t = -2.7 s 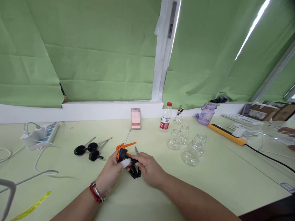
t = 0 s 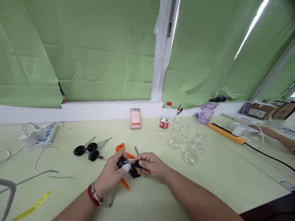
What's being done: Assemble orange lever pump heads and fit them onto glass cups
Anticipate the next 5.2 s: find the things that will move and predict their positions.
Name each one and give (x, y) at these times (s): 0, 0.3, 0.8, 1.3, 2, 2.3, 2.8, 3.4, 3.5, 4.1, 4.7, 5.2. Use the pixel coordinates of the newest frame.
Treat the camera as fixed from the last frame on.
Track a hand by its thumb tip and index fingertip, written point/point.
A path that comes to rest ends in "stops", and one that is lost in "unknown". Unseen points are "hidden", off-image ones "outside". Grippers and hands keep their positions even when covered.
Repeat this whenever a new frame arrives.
black pump head with orange lever and spout: (122, 164) (122, 164) (123, 164) (123, 166) (126, 167) (126, 166) (131, 158) (129, 159) (129, 159) (130, 160) (128, 161) (127, 173)
left hand: (130, 164)/(128, 162) (132, 165)/(131, 166) (133, 162)/(130, 166) (131, 164)/(130, 167) (134, 164)/(135, 165) (132, 163)/(132, 153) (140, 176)/(131, 147) (139, 179)/(134, 149) (141, 181)/(135, 149) (142, 184)/(137, 150) (140, 183)/(131, 148) (128, 167)/(133, 159)
right hand: (137, 161)/(133, 163) (138, 162)/(134, 163) (137, 164)/(137, 164) (136, 165)/(135, 166) (133, 169)/(134, 179) (131, 168)/(138, 179) (133, 157)/(135, 171) (131, 163)/(127, 164) (131, 164)/(126, 163) (129, 163)/(128, 166) (145, 145)/(142, 153) (146, 154)/(145, 153)

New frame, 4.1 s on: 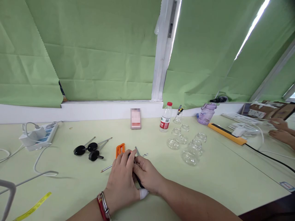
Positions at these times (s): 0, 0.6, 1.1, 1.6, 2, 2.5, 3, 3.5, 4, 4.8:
black pump head with orange lever and spout: (131, 160) (129, 161) (128, 173) (129, 177) (128, 177) (129, 177) stops
tiny silver screw: (146, 154) (146, 154) (146, 154) (146, 154) (147, 155) (143, 153) (133, 166) (133, 167) hidden hidden
left hand: (143, 184)/(138, 150) (141, 183)/(132, 148) (130, 167)/(134, 159) (129, 161)/(134, 166) (130, 161)/(134, 164) (131, 163)/(133, 164) (132, 165)/(136, 168) (133, 164)/(136, 168) (132, 165)/(133, 168) (132, 165)/(132, 170)
right hand: (130, 163)/(129, 166) (146, 145)/(143, 153) (147, 154)/(145, 153) (148, 156)/(146, 157) (149, 158)/(148, 159) (144, 154)/(141, 153) (132, 166)/(131, 167) (133, 167)/(132, 167) (132, 174)/(130, 171) (131, 176)/(131, 171)

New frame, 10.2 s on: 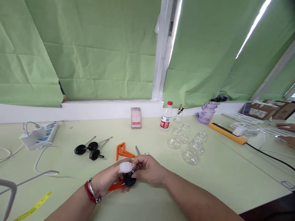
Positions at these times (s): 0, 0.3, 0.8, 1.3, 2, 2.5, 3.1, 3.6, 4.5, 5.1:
black pump head with orange lever and spout: (130, 179) (129, 179) (129, 179) (129, 178) (130, 177) (131, 159) (134, 139) (145, 135) (147, 138) (147, 137)
left hand: (133, 165)/(132, 171) (133, 165)/(133, 170) (132, 165)/(133, 171) (133, 165)/(134, 171) (134, 166)/(135, 171) (139, 178)/(133, 148) (135, 166)/(128, 141) (117, 156)/(114, 141) (115, 154)/(113, 142) (104, 152)/(104, 145)
right hand: (132, 178)/(135, 171) (132, 179)/(135, 171) (132, 179)/(134, 170) (132, 178)/(133, 170) (132, 176)/(133, 169) (134, 165)/(132, 174) (138, 155)/(140, 160) (155, 142)/(154, 144) (156, 143)/(155, 144) (140, 153)/(136, 151)

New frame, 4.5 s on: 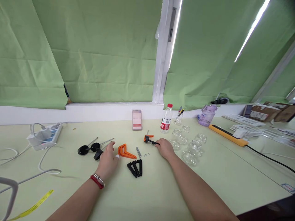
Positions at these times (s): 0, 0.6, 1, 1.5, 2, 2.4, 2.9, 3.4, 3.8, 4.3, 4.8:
black pump head with metal tube: (98, 155) hidden hidden hidden hidden (103, 155) (105, 155) (111, 150) (120, 153) stops
orange plastic lever: (126, 152) (126, 152) (126, 152) (128, 152) (133, 154) (134, 151) (137, 150) (139, 144) (144, 139) (142, 141) (136, 146)
left hand: (116, 155)/(115, 143) (106, 152)/(106, 145) (107, 150)/(108, 146) (104, 149)/(103, 143) (109, 150)/(102, 143) (107, 154)/(106, 147) (107, 158)/(107, 151) (115, 149)/(116, 144) (124, 154)/(126, 145) (126, 155)/(123, 152) (126, 153)/(123, 149)
right hand: (156, 144)/(156, 146) (140, 153)/(137, 152) (137, 159)/(135, 162) (139, 156)/(133, 156) (143, 153)/(139, 154) (144, 153)/(137, 155) (143, 153)/(138, 150) (147, 148)/(145, 150) (153, 141)/(155, 147) (149, 143)/(150, 146) (142, 153)/(139, 150)

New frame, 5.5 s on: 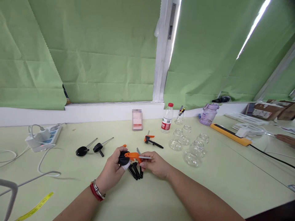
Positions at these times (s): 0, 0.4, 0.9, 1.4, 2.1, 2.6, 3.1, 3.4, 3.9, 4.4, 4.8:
black pump head with metal tube: (124, 158) (125, 161) (124, 164) (119, 158) (119, 157) (119, 157) (120, 158) (120, 157) (120, 158) (124, 161) (130, 165)
orange plastic lever: (134, 156) (132, 157) (130, 159) (124, 153) (123, 151) (123, 152) (124, 152) (124, 152) (124, 152) (129, 157) (135, 159)
small metal spring: (139, 153) (139, 153) (139, 153) (139, 153) (139, 153) (140, 154) (140, 154) (140, 153) (143, 147) (149, 141) (150, 141)
left hand: (130, 160)/(128, 151) (131, 166)/(130, 150) (121, 152)/(131, 150) (116, 147)/(123, 147) (117, 147)/(122, 149) (117, 147)/(122, 149) (118, 147)/(123, 149) (118, 148)/(124, 149) (119, 148)/(124, 149) (123, 150)/(130, 154) (129, 153)/(136, 156)
right hand: (140, 164)/(137, 162) (140, 167)/(139, 170) (138, 169)/(135, 171) (146, 153)/(143, 152) (143, 158)/(140, 159) (143, 158)/(143, 161) (145, 157)/(143, 161) (146, 157)/(144, 161) (148, 150)/(146, 151) (152, 145)/(151, 147) (155, 146)/(151, 146)

